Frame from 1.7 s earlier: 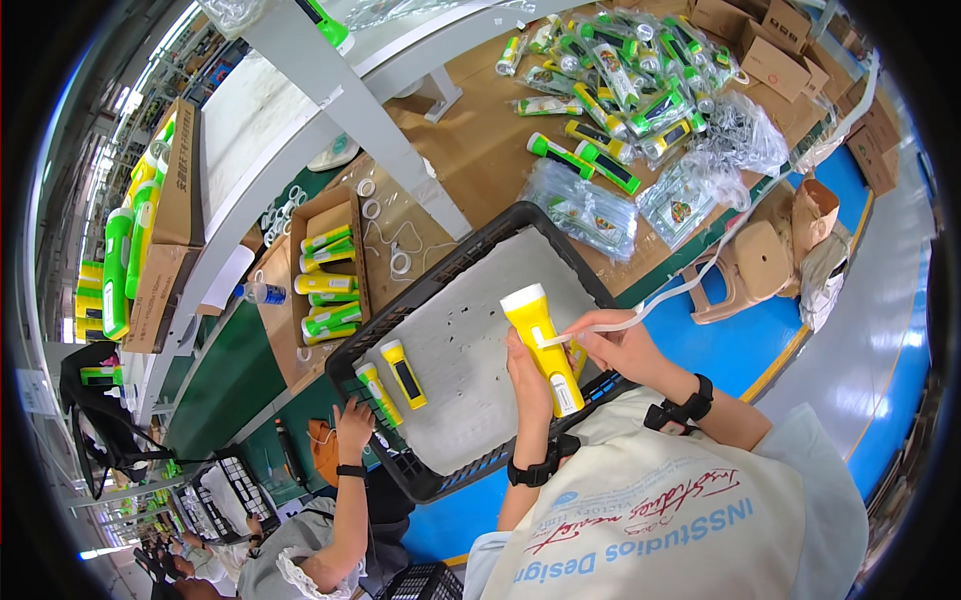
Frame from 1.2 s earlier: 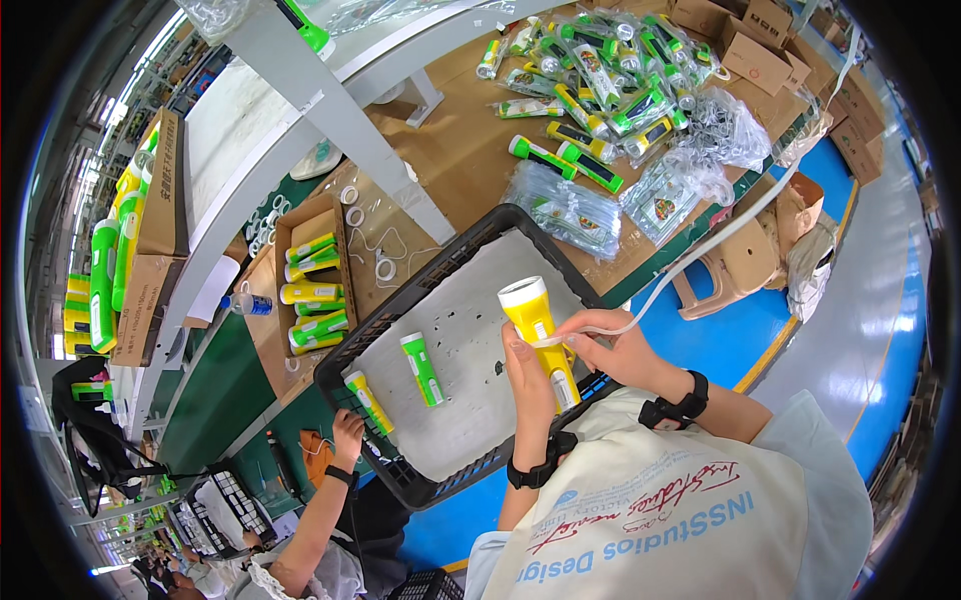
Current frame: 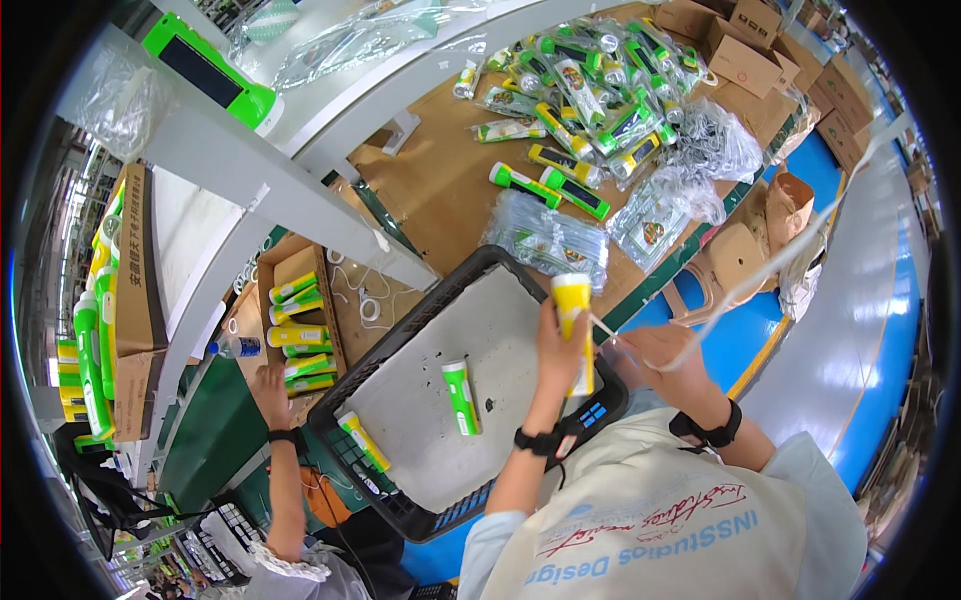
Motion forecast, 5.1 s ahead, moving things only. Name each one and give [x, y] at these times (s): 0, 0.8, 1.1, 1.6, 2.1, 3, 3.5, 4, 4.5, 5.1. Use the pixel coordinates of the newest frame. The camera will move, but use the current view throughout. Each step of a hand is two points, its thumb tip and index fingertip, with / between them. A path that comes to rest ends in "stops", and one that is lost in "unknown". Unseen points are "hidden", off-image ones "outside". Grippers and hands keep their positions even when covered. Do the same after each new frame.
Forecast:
yellow and green flashlight: [575, 333] [522, 200] stops
yellow and green flashlight: hidden [558, 391] [549, 380] [508, 398] [518, 415] [528, 336] [521, 289] [515, 252] [510, 222] [533, 181]
long white sticker strip on a roll: [769, 270] [742, 280] [749, 294] [743, 308] [730, 308] [477, 242] [499, 158] [522, 72] [667, 222] [795, 218]
left hand: [576, 311]/[555, 296] [567, 398]/[548, 395] [567, 380]/[548, 374] [475, 383]/[501, 360] [491, 396]/[517, 376] [539, 322]/[540, 321] [602, 302]/[594, 290] [543, 283]/[526, 262] [540, 225]/[509, 203] [520, 308]/[497, 288]
right hand: [626, 345]/[629, 343] [642, 305]/[648, 309] [620, 330]/[623, 331] [567, 372]/[569, 370] [555, 366]/[552, 364] [396, 518]/[423, 509] [705, 396]/[683, 393] [489, 415]/[492, 396] [659, 234]/[659, 228] [715, 246]/[715, 262]

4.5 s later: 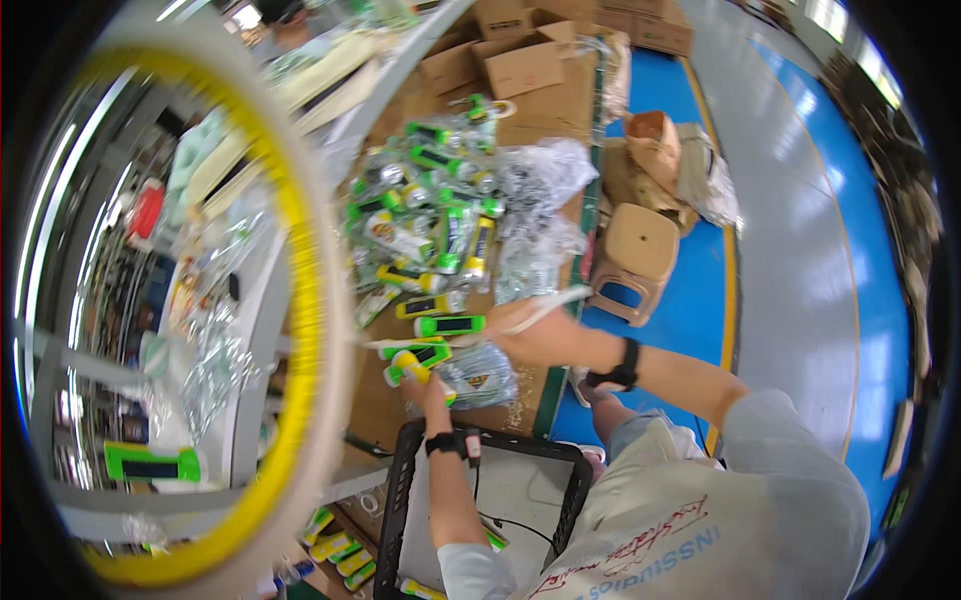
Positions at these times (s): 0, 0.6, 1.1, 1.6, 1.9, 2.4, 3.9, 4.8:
yellow and green flashlight: [423, 378] [417, 336] stops
green and yellow flashlight: [493, 535] [493, 535] [479, 514] [448, 552] [467, 563] [463, 573] [467, 524] [471, 541]
long white sticker strip on a roll: [518, 319] [649, 190] [611, 168] [528, 362] [597, 435] [555, 422] [524, 348] [546, 324]
left hand: [451, 360]/[419, 355] [471, 439]/[446, 433] [493, 502]/[478, 508] [437, 539]/[447, 511] [448, 543]/[466, 516] [453, 554]/[458, 533] [448, 526]/[462, 473] [469, 510]/[478, 487]
right hand: [517, 336]/[516, 328] [595, 279]/[607, 288] [562, 321]/[573, 326] [491, 469]/[496, 476] [484, 515]/[489, 515] [474, 535]/[479, 536] [499, 470]/[507, 462] [512, 454]/[528, 452]

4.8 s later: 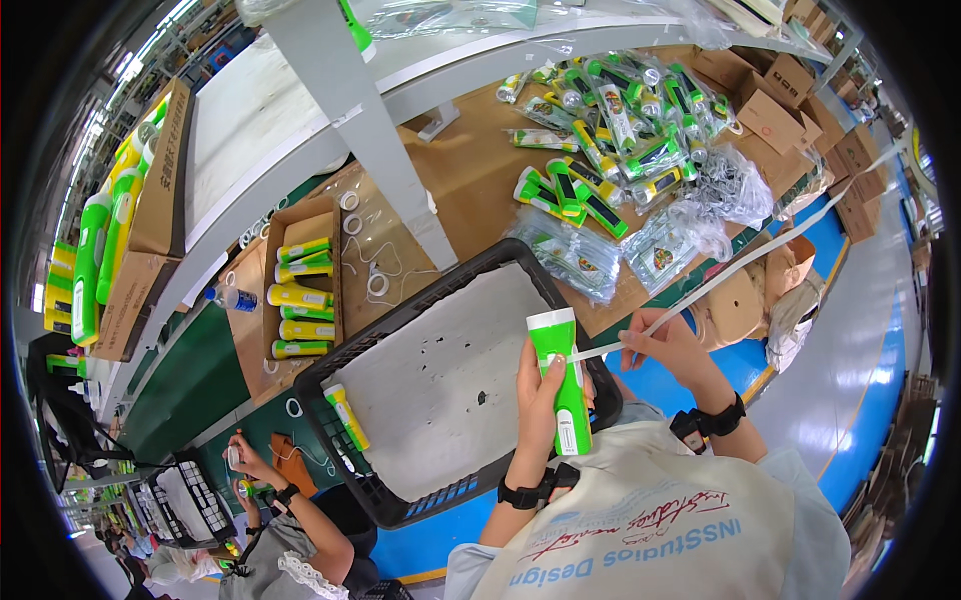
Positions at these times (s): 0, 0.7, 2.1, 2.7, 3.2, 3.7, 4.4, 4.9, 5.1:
green and yellow flashlight: [560, 381] [541, 248] [541, 219] stops
yellow and green flashlight: [347, 417] [347, 417] [489, 397] [510, 411] [572, 307] [526, 246] [532, 241] stops
long white sticker strip on a roll: [751, 258] [758, 311] [720, 279] [703, 275] [768, 267] [752, 262] [693, 167] [676, 199] [676, 199]
left hand: [546, 354]/[564, 341] [531, 229]/[509, 228] [459, 373]/[481, 360] [488, 383]/[505, 367] [581, 285]/[556, 270] [554, 239]/[522, 238] [506, 430]/[511, 408] unknown
right hand: [624, 334]/[633, 344] [648, 340]/[656, 345] [548, 373]/[555, 374] [545, 369]/[557, 376] [616, 368]/[624, 365] [623, 304]/[630, 301] [425, 230]/[449, 184] [665, 332]/[664, 307] [739, 348]/[741, 334]

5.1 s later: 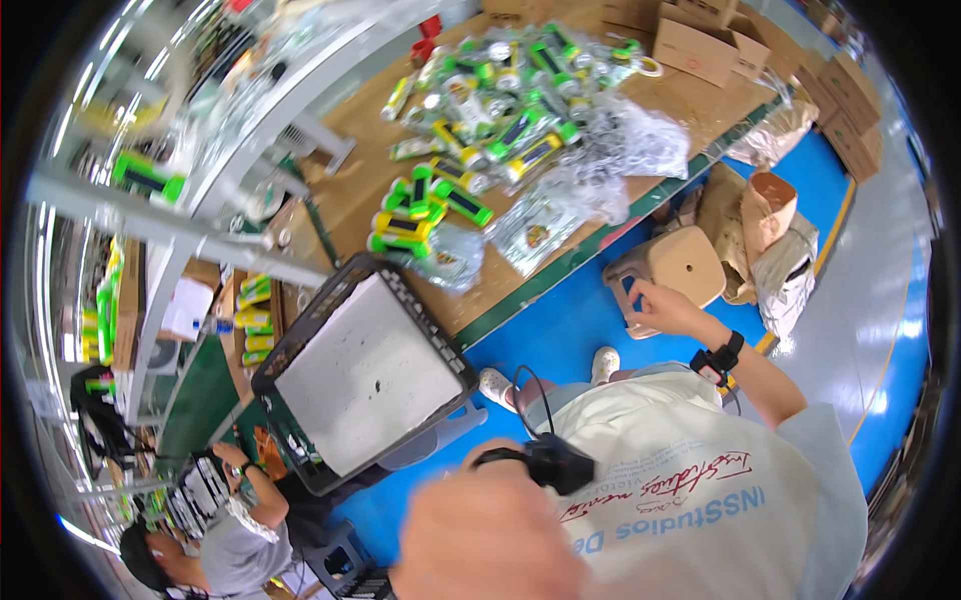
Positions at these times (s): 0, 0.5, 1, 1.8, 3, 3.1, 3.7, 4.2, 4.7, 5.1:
clear printed plastic bag: hidden [534, 232] [536, 222] [534, 225] [520, 205] [516, 187] [541, 171] [550, 170] [536, 161] [531, 188]
left hand: [555, 558]/[561, 572] [511, 314]/[504, 328] [548, 276]/[533, 268] [554, 271]/[553, 265] [517, 252]/[515, 247] [495, 250]/[494, 242] [521, 222]/[515, 227] [529, 226]/[527, 223] [543, 213]/[532, 215] [545, 221]/[533, 223]
right hand: [632, 324]/[638, 307] [559, 265]/[546, 249] [560, 258]/[538, 244] [570, 252]/[556, 241] [551, 202]/[543, 200] [555, 188]/[546, 185] [644, 7]/[674, 17] [656, 3]/[690, 11] [547, 180]/[542, 178] [543, 209]/[544, 211]

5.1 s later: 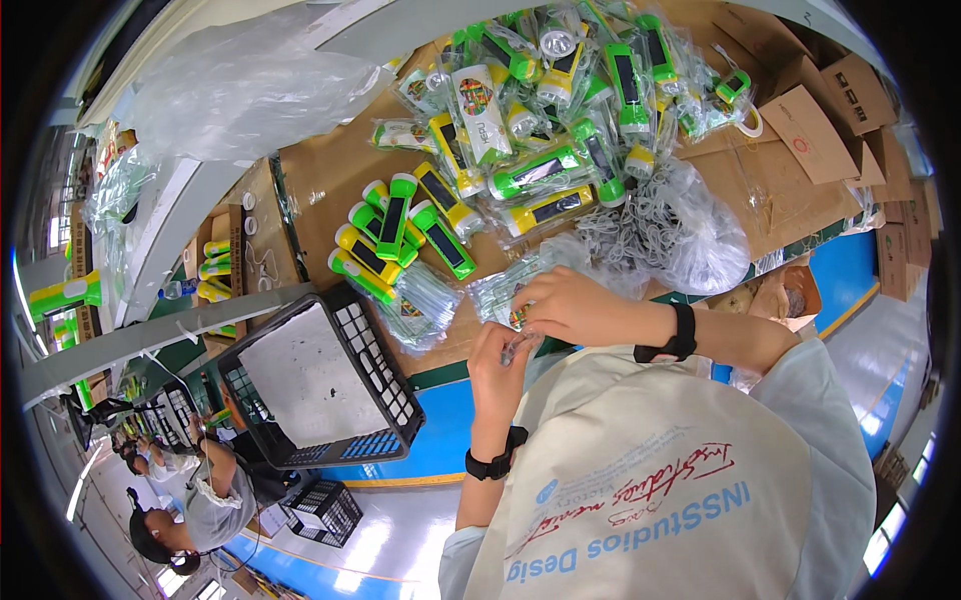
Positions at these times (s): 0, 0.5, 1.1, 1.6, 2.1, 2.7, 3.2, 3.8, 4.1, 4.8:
green and yellow flashlight: [443, 242] [443, 242] [435, 234] [460, 264] [589, 302] [563, 303] [566, 306] [550, 312] [598, 237] hidden
clear printed plastic bag: [526, 333] [529, 374] [475, 352] [486, 342] [577, 311] [555, 303] [555, 308] [536, 315] [574, 240] hidden
clear printed plastic bag: hidden hidden hidden hidden hidden hidden hidden hidden [554, 300] [540, 286]
small grey cable: hidden hidden hidden hidden hidden [598, 209] [531, 266] hidden hidden hidden
left hand: [533, 340]/[517, 342] [511, 384]/[500, 382] [479, 394]/[468, 392] [494, 384]/[484, 380] [566, 345]/[561, 326] [504, 317]/[499, 309] [517, 312]/[515, 309] [466, 349]/[471, 343] [448, 306]/[435, 291] [528, 329]/[531, 315]
right hand: [535, 333]/[538, 327] [546, 361]/[538, 348] [439, 263]/[459, 235] [476, 305]/[467, 287] [591, 310]/[585, 298] [602, 226]/[592, 215] [547, 276]/[544, 264] [586, 301]/[584, 289] [629, 196]/[629, 189] [593, 238]/[585, 225]

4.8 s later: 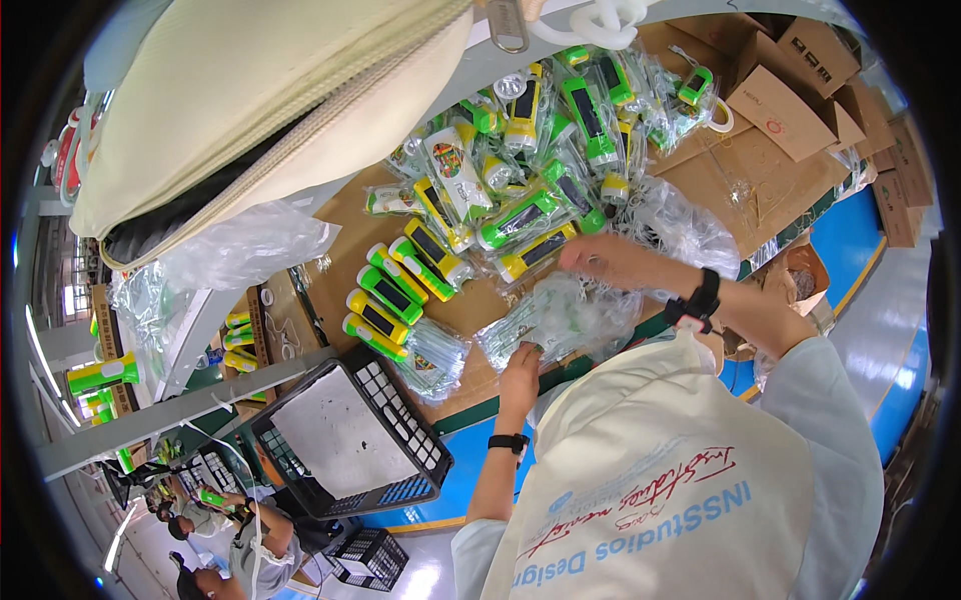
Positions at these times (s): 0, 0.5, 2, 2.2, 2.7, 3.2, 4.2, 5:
yellow and green flashlight: [422, 268] [422, 268] [422, 268] [422, 268] [429, 277] [435, 284] [569, 355] [546, 344]
clear printed plastic bag: [538, 327] [536, 337] [514, 445] [478, 425] [441, 415] [446, 402] [568, 366] [538, 348]
left hand: [537, 367]/[538, 353] [526, 353]/[525, 349] [513, 454]/[503, 440] [478, 447]/[470, 446] [463, 456]/[460, 453] [469, 451]/[466, 449] [546, 399]/[544, 394] [495, 358]/[494, 360]
right hand: [576, 275]/[567, 264] [540, 341]/[541, 333] [531, 449]/[528, 428] [456, 348]/[451, 334] [433, 299]/[426, 274] [423, 300]/[429, 266] [558, 370]/[548, 357] [584, 265]/[576, 255]

